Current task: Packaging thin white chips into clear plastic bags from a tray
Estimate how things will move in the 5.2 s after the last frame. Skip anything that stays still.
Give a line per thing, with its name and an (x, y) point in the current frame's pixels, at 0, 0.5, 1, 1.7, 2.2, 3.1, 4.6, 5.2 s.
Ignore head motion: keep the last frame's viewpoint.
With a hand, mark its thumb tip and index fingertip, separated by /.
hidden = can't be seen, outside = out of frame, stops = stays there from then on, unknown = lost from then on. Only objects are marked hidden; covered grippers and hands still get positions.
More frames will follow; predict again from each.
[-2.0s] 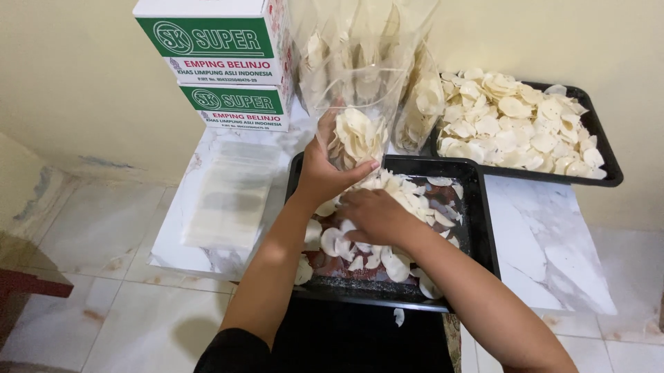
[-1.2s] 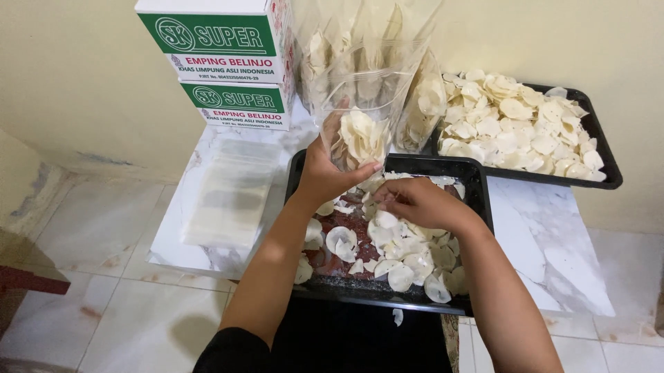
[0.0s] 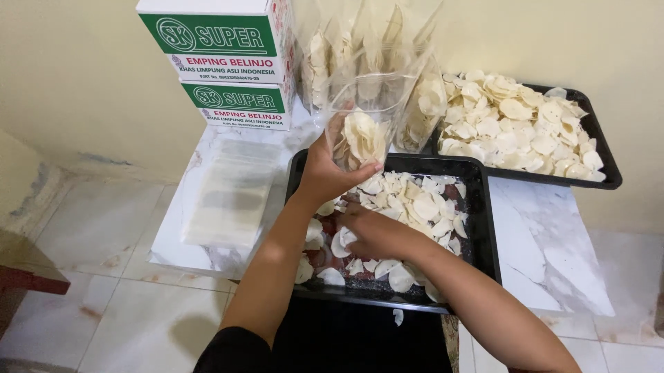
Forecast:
clear plastic zip bag of chips: (364, 126) (390, 134) (405, 153) (409, 155) (406, 153) (384, 151) (382, 158) (380, 158)
handful of white chips: (345, 239) (468, 150) (455, 131) (450, 137) hidden hidden hidden hidden
left hand: (375, 165)/(345, 102) (387, 182)/(372, 127) (376, 194)/(378, 147) (374, 195)/(379, 148) (381, 196)/(380, 147) (355, 136)/(380, 109) (350, 134)/(371, 107) (345, 132)/(358, 103)
right hand: (350, 246)/(339, 224) (459, 153)/(479, 147) (476, 143)/(470, 128) (468, 135)/(475, 122) (475, 152)/(457, 120) (416, 148)/(406, 152) (419, 147)/(420, 148) (418, 145)/(421, 147)

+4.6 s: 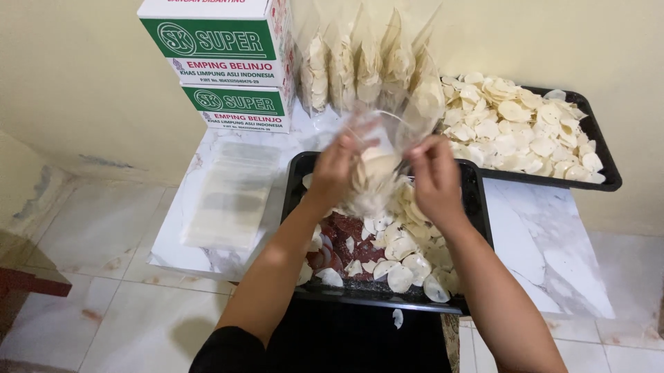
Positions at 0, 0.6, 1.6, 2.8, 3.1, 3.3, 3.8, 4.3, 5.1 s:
clear plastic zip bag of chips: (378, 161) (375, 161) (358, 128) (359, 126) (370, 134) (390, 147) (400, 165) stops
handful of white chips: hidden hidden hidden (390, 243) (395, 198) (469, 151) (446, 143) (441, 148) (445, 144)
left hand: (346, 137)/(366, 110) (340, 135)/(353, 107) (369, 164)/(337, 107) (368, 161)/(342, 109) (372, 171)/(354, 119) (372, 186)/(372, 142) (377, 198)/(379, 154) stops
right hand: (414, 149)/(415, 151) (413, 148)/(416, 149) (406, 191)/(397, 168) (390, 248)/(380, 230) (392, 202)/(383, 190) (488, 147)/(503, 147) (466, 141)/(456, 136) (464, 142)/(455, 135) (468, 137)/(464, 134)

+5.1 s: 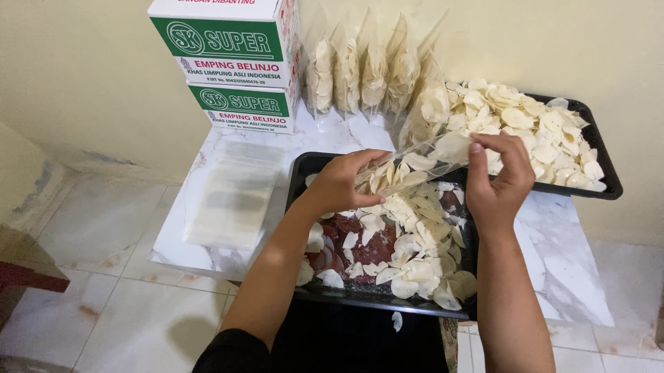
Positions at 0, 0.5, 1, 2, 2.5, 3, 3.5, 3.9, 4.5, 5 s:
clear plastic zip bag of chips: (407, 169) (387, 152) (382, 164) (390, 159) (344, 125) (363, 122) (371, 128) stops
left hand: (380, 202)/(386, 155) (382, 194)/(377, 145) (349, 139)/(372, 107) (391, 202)/(373, 117) (371, 167)/(322, 96) (383, 175)/(347, 114) (387, 176)/(354, 111) (383, 179)/(354, 122) (379, 172)/(349, 118) (380, 170)/(352, 114)
right hand: (475, 140)/(471, 138) (468, 146)/(457, 122) (430, 152)/(423, 151) (434, 144)/(433, 149) (326, 212)/(335, 197) (303, 273)/(313, 231) (317, 290)/(306, 257) (386, 236)/(374, 234) (393, 215)/(385, 207) (402, 248)/(406, 241)

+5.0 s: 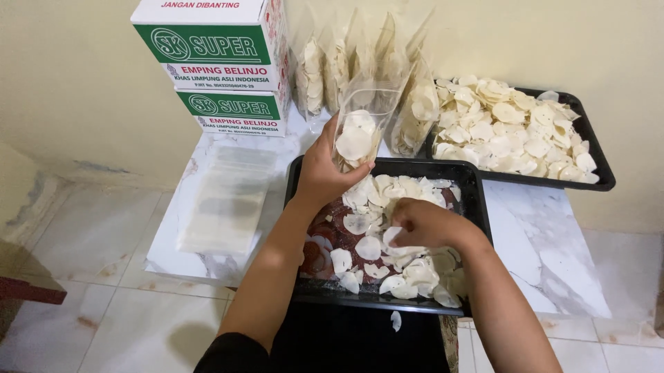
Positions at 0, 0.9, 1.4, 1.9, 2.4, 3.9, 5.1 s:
clear plastic zip bag of chips: (359, 128) (368, 136) (395, 173) (394, 173) (397, 173) (367, 162) (358, 148)
handful of white chips: (395, 238) (371, 250) (457, 155) (442, 153) (443, 158) hidden hidden
left hand: (372, 168)/(342, 113) (375, 175)/(355, 125) (375, 207)/(383, 162) (373, 209)/(384, 161) (374, 209)/(384, 160) (377, 182)/(363, 130) (370, 170)/(353, 127)
right hand: (396, 244)/(401, 237) (378, 258)/(362, 239) (476, 156)/(477, 156) (465, 157)/(460, 152) (469, 157)/(468, 160) (416, 169)/(419, 157) (372, 247)/(364, 227)

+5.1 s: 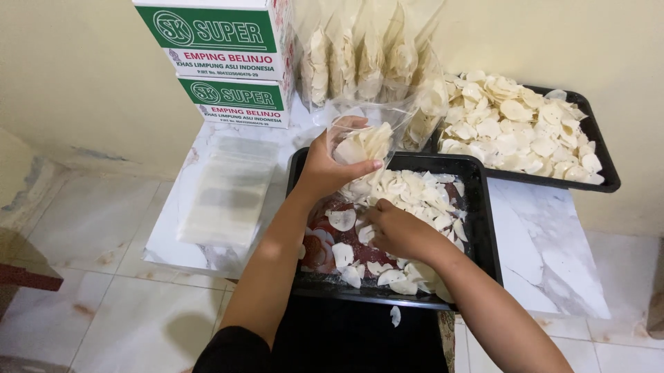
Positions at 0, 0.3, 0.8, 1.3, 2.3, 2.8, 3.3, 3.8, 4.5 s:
clear plastic zip bag of chips: (365, 143) (366, 138) (383, 150) (382, 155) (383, 155) (382, 154) (373, 157) (377, 161) (377, 163)
handful of white chips: (366, 232) (371, 235) (429, 123) (400, 134) hidden hidden hidden hidden hidden
left hand: (377, 166)/(361, 121) (377, 167)/(362, 121) (384, 183)/(378, 139) (384, 186)/(382, 141) (384, 187)/(382, 139) (385, 188)/(383, 138) (379, 177)/(366, 136) (335, 128)/(353, 98) (364, 135)/(373, 110)
right hand: (375, 244)/(368, 223) (379, 245)/(368, 231) (433, 122)/(434, 120) (421, 130)/(408, 129) (409, 141)/(403, 135) (406, 133)/(413, 134) (449, 126)/(455, 91) (423, 132)/(424, 131) (401, 149)/(394, 145)

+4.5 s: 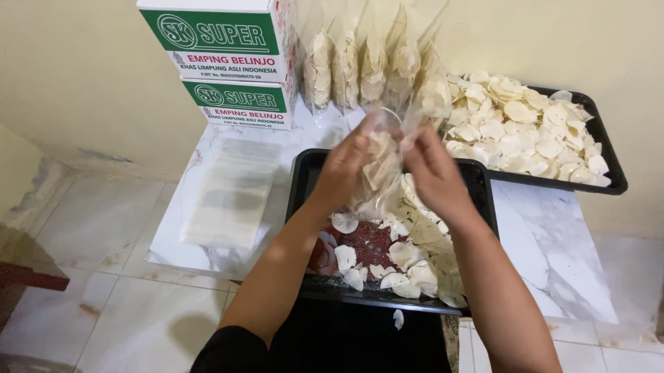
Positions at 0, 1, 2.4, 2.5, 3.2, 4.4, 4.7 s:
clear plastic zip bag of chips: (380, 164) (388, 147) (375, 124) (376, 125) (370, 125) (374, 124) (378, 127)
handful of white chips: hidden hidden hidden hidden hidden (418, 216) (424, 195)
left hand: (367, 136)/(376, 111) (393, 197)/(371, 103) (393, 175)/(355, 103) (394, 176)/(358, 105) (391, 172)/(351, 101) (392, 169)/(359, 104) (394, 173)/(362, 103)
right hand: (404, 149)/(397, 146) (450, 120)/(441, 124) (408, 253)/(387, 224) (396, 236)/(378, 211) (379, 228)/(371, 213) (421, 230)/(414, 215) (420, 205)/(417, 188)

